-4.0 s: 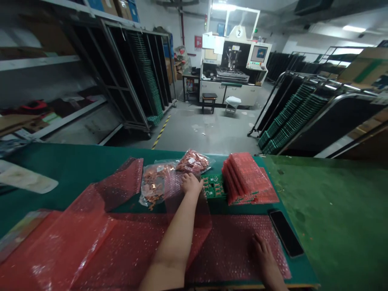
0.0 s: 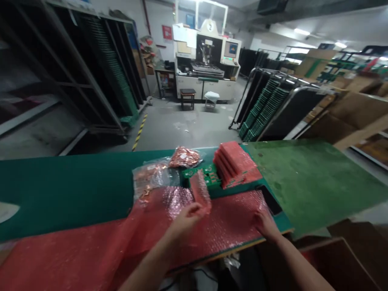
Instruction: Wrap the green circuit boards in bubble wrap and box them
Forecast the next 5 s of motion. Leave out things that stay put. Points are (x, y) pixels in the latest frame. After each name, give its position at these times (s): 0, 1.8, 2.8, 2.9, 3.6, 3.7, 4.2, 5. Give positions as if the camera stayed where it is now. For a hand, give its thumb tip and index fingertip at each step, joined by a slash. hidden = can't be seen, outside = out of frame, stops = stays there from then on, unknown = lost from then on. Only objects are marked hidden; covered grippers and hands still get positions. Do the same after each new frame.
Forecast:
pink bubble wrap sheet: (145, 222) (186, 226) (171, 235) (171, 235) (180, 228) (181, 228) (182, 228) (194, 226)
black smartphone: (271, 201) (260, 203) (264, 205) stops
green circuit board: (206, 175) (206, 175) (208, 174) (208, 175) (232, 205) (244, 211) (242, 214) (241, 214)
left hand: (206, 212)/(205, 214) (248, 215)/(246, 215) (204, 186)/(204, 164) (204, 186)/(203, 164) (230, 198)/(221, 203) (239, 206)/(233, 211) (234, 211)/(233, 213) (236, 212)/(229, 214)
right hand: (259, 226)/(254, 215) (263, 214)/(265, 198) (267, 203)/(267, 208) (266, 203)/(267, 208) (269, 201)/(268, 205) (269, 201)/(267, 205) stops

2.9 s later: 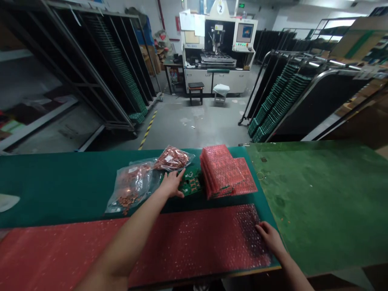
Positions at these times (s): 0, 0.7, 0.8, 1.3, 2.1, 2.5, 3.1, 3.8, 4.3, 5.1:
pink bubble wrap sheet: (135, 250) (144, 247) (145, 248) (146, 250) (151, 254) (132, 251) (111, 254) (104, 257) (115, 252) (128, 249)
green circuit board: (189, 183) (203, 229) (221, 236) (222, 235) (223, 234) (222, 231) (222, 233) (220, 248) hidden hidden
green circuit board: hidden (183, 182) (183, 182) (183, 182) (183, 182) (183, 182) (183, 182) (177, 186) (201, 237) (222, 238)
left hand: (181, 196)/(184, 169) (196, 222)/(191, 223) (212, 231)/(208, 233) (212, 230)/(212, 232) (215, 231)/(208, 231) (206, 227)/(206, 234) (207, 236)/(210, 232) (210, 252)/(211, 234) (205, 242)/(208, 234) (203, 246)/(212, 231)
right hand: (256, 225)/(257, 230) (259, 222)/(258, 226) (259, 223)/(258, 226) (260, 223)/(259, 226) (255, 224)/(254, 226) (213, 231)/(210, 229) unknown

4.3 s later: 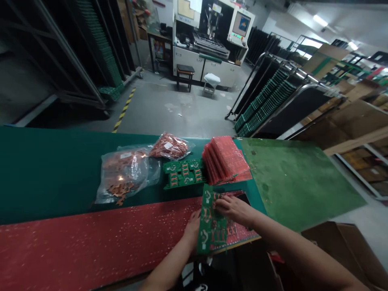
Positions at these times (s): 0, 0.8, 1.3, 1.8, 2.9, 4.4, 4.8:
pink bubble wrap sheet: (115, 245) (129, 240) (132, 239) (131, 239) (82, 254) (87, 255) (87, 255)
green circuit board: (213, 219) (224, 219) (224, 219) (224, 220) hidden hidden hidden
green circuit board: (184, 172) (184, 172) (184, 172) (184, 172) (184, 172) (194, 235) (197, 225)
left hand: (209, 224)/(210, 218) (208, 228)/(214, 214) (212, 231)/(214, 215) (212, 231)/(213, 215) (182, 213)/(184, 212) (185, 227)/(183, 226) (188, 223)/(186, 225)
right hand: (222, 211)/(213, 208) (229, 214)/(223, 211) (228, 215)/(220, 210) (235, 213)/(231, 203) (187, 231)/(189, 213) (207, 220)/(201, 213) (210, 224)/(207, 211)

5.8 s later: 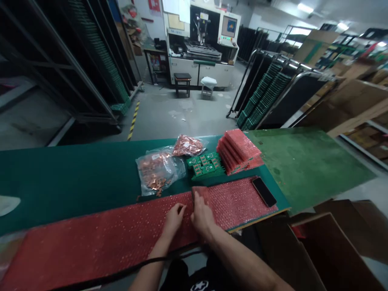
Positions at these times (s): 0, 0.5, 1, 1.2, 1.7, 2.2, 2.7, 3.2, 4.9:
pink bubble wrap sheet: (115, 240) (124, 231) (116, 233) (112, 235) (112, 240) (112, 240) (112, 239) (109, 241) (104, 241)
green circuit board: (205, 165) (205, 165) (204, 167) (205, 170) (197, 216) (199, 214) (199, 214) (197, 216) hidden
left hand: (188, 205)/(189, 207) (182, 216)/(185, 206) (181, 217)/(184, 206) (181, 216)/(184, 205) (187, 224)/(187, 210) (187, 221)/(188, 207) (188, 221)/(189, 207) (187, 219)/(187, 206) (161, 216)/(147, 216)
right hand: (199, 212)/(198, 191) (202, 184)/(203, 182) (210, 169)/(211, 172) (212, 175)/(216, 179) (207, 206)/(208, 209) (209, 203)/(208, 206) (208, 203)/(209, 204) (203, 210)/(205, 207) (213, 170)/(215, 174)

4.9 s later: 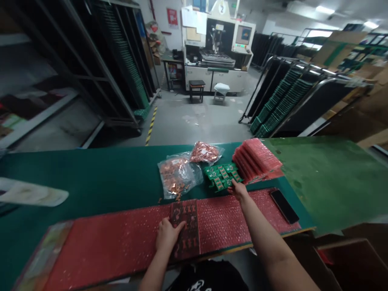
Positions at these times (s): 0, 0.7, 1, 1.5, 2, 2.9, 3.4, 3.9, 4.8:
pink bubble wrap sheet: (130, 241) (127, 245) (127, 246) (129, 248) (110, 251) (96, 263) (86, 267) (76, 272) (98, 262)
green circuit board: (222, 175) (183, 231) (183, 231) (181, 232) hidden hidden (82, 267) (80, 271) (111, 258)
left hand: (182, 221)/(168, 220) (169, 224)/(172, 225) (172, 229)/(171, 223) (171, 232)/(171, 222) (134, 233)/(141, 234) (110, 260)/(117, 246) (74, 287)/(81, 270) (44, 281)/(31, 275) (41, 278)/(30, 276)
right hand: (230, 178)/(232, 182) (191, 223)/(192, 226) (191, 220)/(197, 222) (188, 227)/(195, 224) (133, 243)/(140, 225) (114, 251)/(132, 227) (100, 257)/(109, 235) (97, 256)/(111, 248) (130, 244)/(133, 239)

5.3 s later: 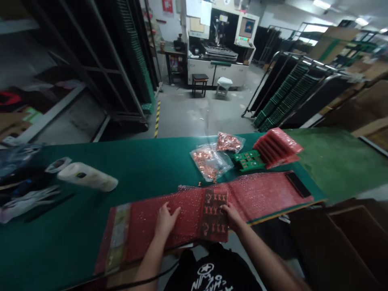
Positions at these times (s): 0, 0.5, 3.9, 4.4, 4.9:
pink bubble wrap sheet: (191, 215) (205, 208) (310, 161) (318, 161) (290, 145)
green circuit board: (200, 214) (213, 210) hidden (318, 161) (290, 145)
left hand: (176, 208)/(167, 205) (193, 203)/(190, 204) unknown

